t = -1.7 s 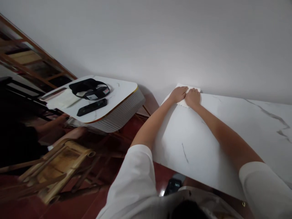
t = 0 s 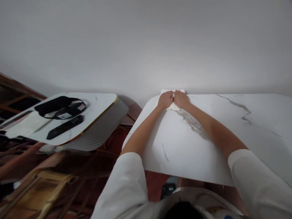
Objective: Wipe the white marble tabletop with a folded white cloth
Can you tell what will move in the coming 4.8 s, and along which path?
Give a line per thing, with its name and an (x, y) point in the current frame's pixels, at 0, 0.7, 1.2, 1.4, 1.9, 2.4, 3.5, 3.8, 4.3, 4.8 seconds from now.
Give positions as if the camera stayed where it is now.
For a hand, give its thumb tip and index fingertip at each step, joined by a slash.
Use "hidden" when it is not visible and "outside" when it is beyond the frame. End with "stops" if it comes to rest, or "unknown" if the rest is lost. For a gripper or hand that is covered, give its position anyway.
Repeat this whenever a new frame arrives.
folded white cloth: (173, 100) (182, 122) (198, 152) (208, 142) (193, 104) (204, 99) (230, 139) (217, 112) (218, 99) (226, 125)
left hand: (172, 97)/(175, 95) (180, 119)/(183, 110) (198, 149)/(197, 133) (208, 138)/(207, 125) (194, 101)/(196, 100) (206, 96)/(206, 95) (231, 136)/(231, 126) (217, 109)/(218, 104) (220, 97)/(219, 93) (228, 122)/(228, 114)
right hand: (175, 97)/(175, 93) (183, 119)/(184, 111) (203, 149)/(199, 134) (212, 137)/(208, 125) (198, 101)/(194, 97) (209, 97)/(207, 92) (240, 136)/(230, 124) (224, 110)/(218, 103) (223, 96)/(219, 92) (234, 122)/(227, 113)

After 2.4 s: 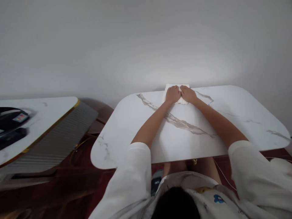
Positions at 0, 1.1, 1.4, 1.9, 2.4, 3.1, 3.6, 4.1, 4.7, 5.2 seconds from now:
folded white cloth: (178, 94) (199, 125) (189, 104) (190, 93) (196, 114) (223, 121) (199, 96) (211, 98) (232, 131) (242, 117)
left hand: (178, 91)/(180, 90) (199, 122)/(199, 114) (188, 102)/(189, 98) (190, 91)/(190, 88) (196, 111)/(197, 105) (221, 117)/(222, 113) (200, 93)/(202, 92) (214, 95)/(213, 92) (236, 130)/(234, 119) (248, 113)/(246, 109)
right hand: (182, 91)/(180, 88) (205, 121)/(198, 113) (194, 102)/(189, 97) (193, 90)/(190, 87) (201, 111)/(197, 104) (226, 116)/(217, 108) (204, 92)/(199, 89) (216, 94)/(211, 90) (238, 126)/(228, 116) (248, 111)/(239, 105)

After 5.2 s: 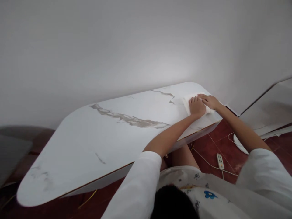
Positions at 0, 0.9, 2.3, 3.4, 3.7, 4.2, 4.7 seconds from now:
folded white cloth: (199, 105) (194, 88) (61, 173) (98, 117) (76, 149) (109, 140) (102, 110)
left hand: (201, 101)/(200, 98) (197, 87)/(196, 85) (55, 167)/(68, 151) (93, 115)/(99, 107) (75, 144)/(82, 131) (102, 138)/(104, 128) (99, 108)/(103, 105)
right hand: (202, 100)/(196, 97) (199, 85)/(194, 83) (58, 168)/(68, 151) (94, 116)/(100, 108) (75, 145)/(80, 133) (106, 137)/(107, 128) (103, 107)/(103, 105)

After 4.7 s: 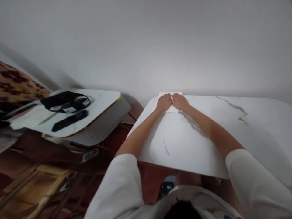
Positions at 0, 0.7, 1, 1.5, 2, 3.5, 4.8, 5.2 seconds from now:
folded white cloth: (171, 102) (178, 118) (181, 141) (192, 115) (190, 99) (205, 115) (230, 151) (238, 125)
left hand: (171, 99)/(173, 97) (177, 115)/(180, 108) (178, 136)/(178, 125) (191, 112)/(192, 109) (190, 96)/(192, 96) (208, 111)/(208, 108) (236, 148)/(231, 133) (242, 121)/(239, 116)
right hand: (173, 99)/(173, 98) (180, 117)/(182, 110) (182, 138)/(182, 126) (195, 113)/(192, 109) (194, 97)/(192, 96) (211, 112)/(206, 105) (241, 148)/(231, 134) (245, 123)/(237, 115)

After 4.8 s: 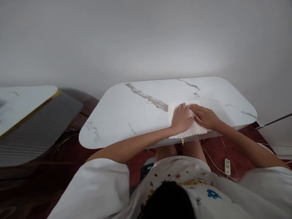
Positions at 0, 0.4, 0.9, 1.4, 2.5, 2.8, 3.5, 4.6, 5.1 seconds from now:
folded white cloth: (188, 119) (194, 100) (183, 84) (198, 97) (199, 91) (197, 83) (219, 106) (213, 84) (171, 84)
left hand: (191, 116)/(188, 106) (195, 96)/(194, 93) (185, 80)/(185, 79) (200, 94)/(199, 89) (202, 86)/(201, 84) (202, 80)/(200, 79) (223, 102)/(221, 98) (217, 81)/(213, 80) (170, 82)/(170, 82)
right hand: (194, 115)/(187, 106) (198, 97)/(193, 92) (187, 80)/(184, 77) (203, 95)/(198, 89) (204, 87)/(199, 83) (203, 80)/(199, 77) (226, 103)/(220, 97) (218, 82)/(214, 79) (173, 82)/(172, 81)

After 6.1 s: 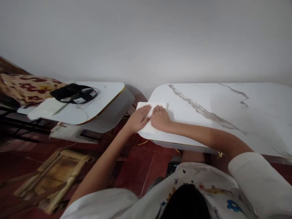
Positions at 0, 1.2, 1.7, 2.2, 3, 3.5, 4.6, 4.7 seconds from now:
folded white cloth: (151, 117) (173, 88) (178, 101) (177, 126) (182, 88) (194, 95) (203, 104) (201, 99)
left hand: (151, 117)/(154, 107) (173, 87)/(174, 84) (178, 99)/(179, 93) (180, 123)/(178, 112) (181, 87)/(184, 84) (192, 92)/(195, 88) (204, 102)/(204, 98) (200, 96)/(201, 94)
right hand: (152, 115)/(154, 108) (176, 86)/(176, 86) (179, 99)/(181, 96) (182, 123)/(181, 114) (187, 86)/(185, 84) (198, 93)/(196, 89) (210, 102)/(205, 96) (206, 96)/(201, 92)

